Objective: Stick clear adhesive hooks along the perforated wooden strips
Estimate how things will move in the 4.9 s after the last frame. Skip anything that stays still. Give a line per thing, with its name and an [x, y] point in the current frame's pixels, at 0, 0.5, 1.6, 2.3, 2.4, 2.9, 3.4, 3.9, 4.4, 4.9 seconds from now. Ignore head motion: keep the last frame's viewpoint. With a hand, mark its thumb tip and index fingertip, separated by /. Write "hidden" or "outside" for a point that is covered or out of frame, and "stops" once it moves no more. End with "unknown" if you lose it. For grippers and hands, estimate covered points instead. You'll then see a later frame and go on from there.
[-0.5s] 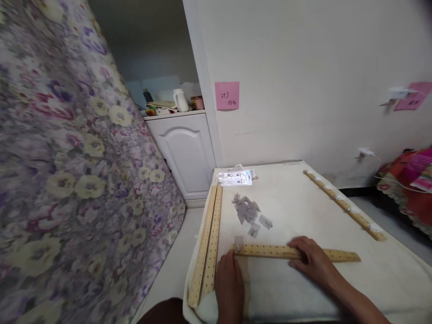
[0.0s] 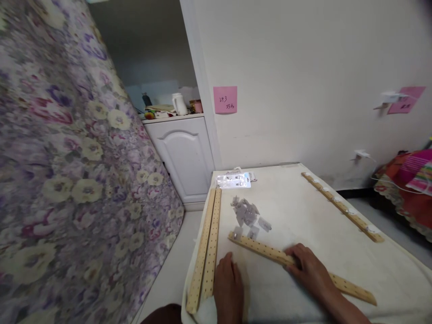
perforated wooden strip: [292, 262] [284, 267] stops
clear adhesive hook: [253, 232] [253, 232] [252, 235] [246, 238] stops
left hand: [233, 265]/[231, 254] [234, 265]/[232, 254] [241, 260]/[242, 254] [243, 262]/[243, 248] [243, 262]/[243, 248] [242, 265]/[244, 246] stops
right hand: [291, 266]/[286, 258] [267, 239]/[265, 239] [257, 232]/[259, 235] [251, 234]/[250, 235] stops

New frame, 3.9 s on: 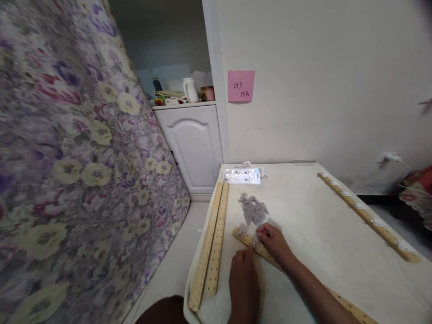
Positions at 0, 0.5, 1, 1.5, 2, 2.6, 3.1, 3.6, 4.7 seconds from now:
perforated wooden strip: [293, 273] [293, 273] [293, 273] [293, 273] [293, 273] [293, 273] [297, 272] [281, 266] [278, 265]
clear adhesive hook: [256, 241] [256, 242] [257, 242] [256, 243] [255, 242] [256, 242] [252, 232] stops
right hand: [260, 234]/[259, 236] [261, 234]/[259, 235] [260, 235]/[259, 235] [260, 236]/[258, 235] [256, 240]/[258, 236] [255, 239]/[256, 233] [279, 265]/[279, 255] [268, 262]/[272, 258] [281, 236]/[285, 240]

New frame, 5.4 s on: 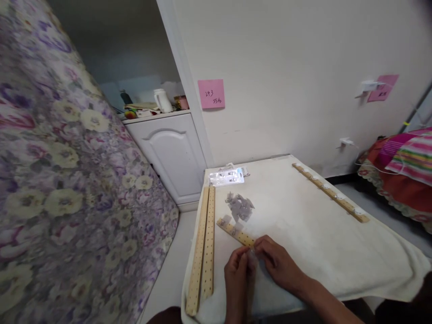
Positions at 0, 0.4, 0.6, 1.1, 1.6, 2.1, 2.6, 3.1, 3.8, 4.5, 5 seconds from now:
clear adhesive hook: [252, 255] [251, 256] [255, 257] [256, 253] [257, 251] [250, 241] stops
left hand: [247, 253]/[249, 250] [247, 255]/[251, 253] [255, 258]/[257, 253] [254, 255]/[253, 250] [254, 255]/[254, 247] [244, 247]/[240, 239] [243, 253]/[245, 245] [244, 256]/[246, 244] [243, 259]/[245, 245] [242, 264]/[244, 245] [242, 264]/[244, 244]
right hand: [264, 254]/[260, 258] [264, 243]/[260, 247] [258, 250]/[256, 252] [260, 251]/[260, 252] [262, 246]/[261, 243] [255, 235]/[256, 234] stops

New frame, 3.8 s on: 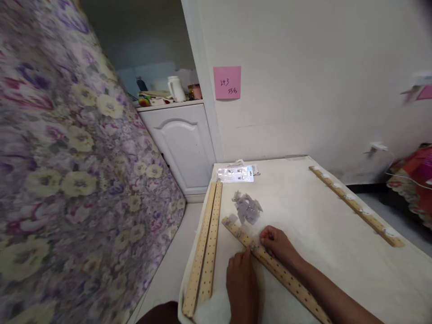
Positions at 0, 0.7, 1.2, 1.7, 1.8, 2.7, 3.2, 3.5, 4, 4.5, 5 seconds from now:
clear adhesive hook: hidden hidden hidden hidden hidden hidden [253, 216] [255, 216] [267, 218] [285, 224] [295, 230]
clear adhesive hook: hidden hidden hidden hidden hidden hidden hidden hidden [264, 216] [273, 223] [279, 224]
right hand: [262, 241]/[264, 240] [262, 241]/[264, 240] [263, 241]/[264, 240] [259, 240]/[262, 239] [258, 241]/[262, 239] [260, 239]/[262, 238] [254, 216]/[257, 220] [256, 216]/[259, 221] [269, 222]/[271, 223] [289, 226]/[292, 232] [303, 231]/[305, 240]

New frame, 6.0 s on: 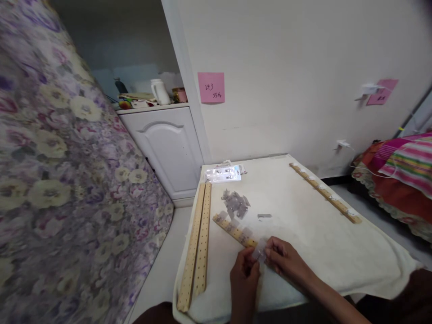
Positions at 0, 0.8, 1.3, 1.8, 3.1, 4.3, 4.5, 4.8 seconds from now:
left hand: [258, 263]/[256, 252] [249, 263]/[253, 254] [249, 269]/[255, 251] [249, 270]/[255, 252] [254, 252]/[257, 253] stops
right hand: [265, 250]/[269, 256] [268, 244]/[264, 239] stops

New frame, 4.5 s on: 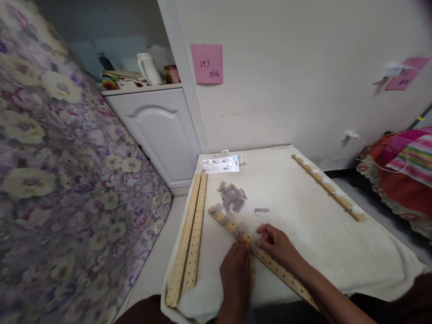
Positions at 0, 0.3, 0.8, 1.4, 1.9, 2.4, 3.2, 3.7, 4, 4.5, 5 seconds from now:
clear adhesive hook: [261, 211] [261, 211] [261, 211] [261, 211] [262, 207] [277, 223] [285, 270] [281, 271] [276, 264] stops
left hand: [246, 250]/[252, 254] [246, 251]/[252, 254] [243, 254]/[249, 251] [243, 255]/[248, 252] [244, 252]/[249, 251] [246, 251]/[249, 250] [289, 284]/[275, 265] [285, 282]/[274, 267] [278, 281]/[267, 263] [270, 293]/[276, 274] [269, 291]/[276, 269]
right hand: [260, 243]/[259, 237] [260, 244]/[258, 236] [260, 243]/[259, 236] [270, 222]/[268, 219] [270, 208]/[266, 202] [286, 222]/[287, 224] [291, 262]/[292, 263] [285, 261]/[286, 262] [282, 257]/[280, 258] stops

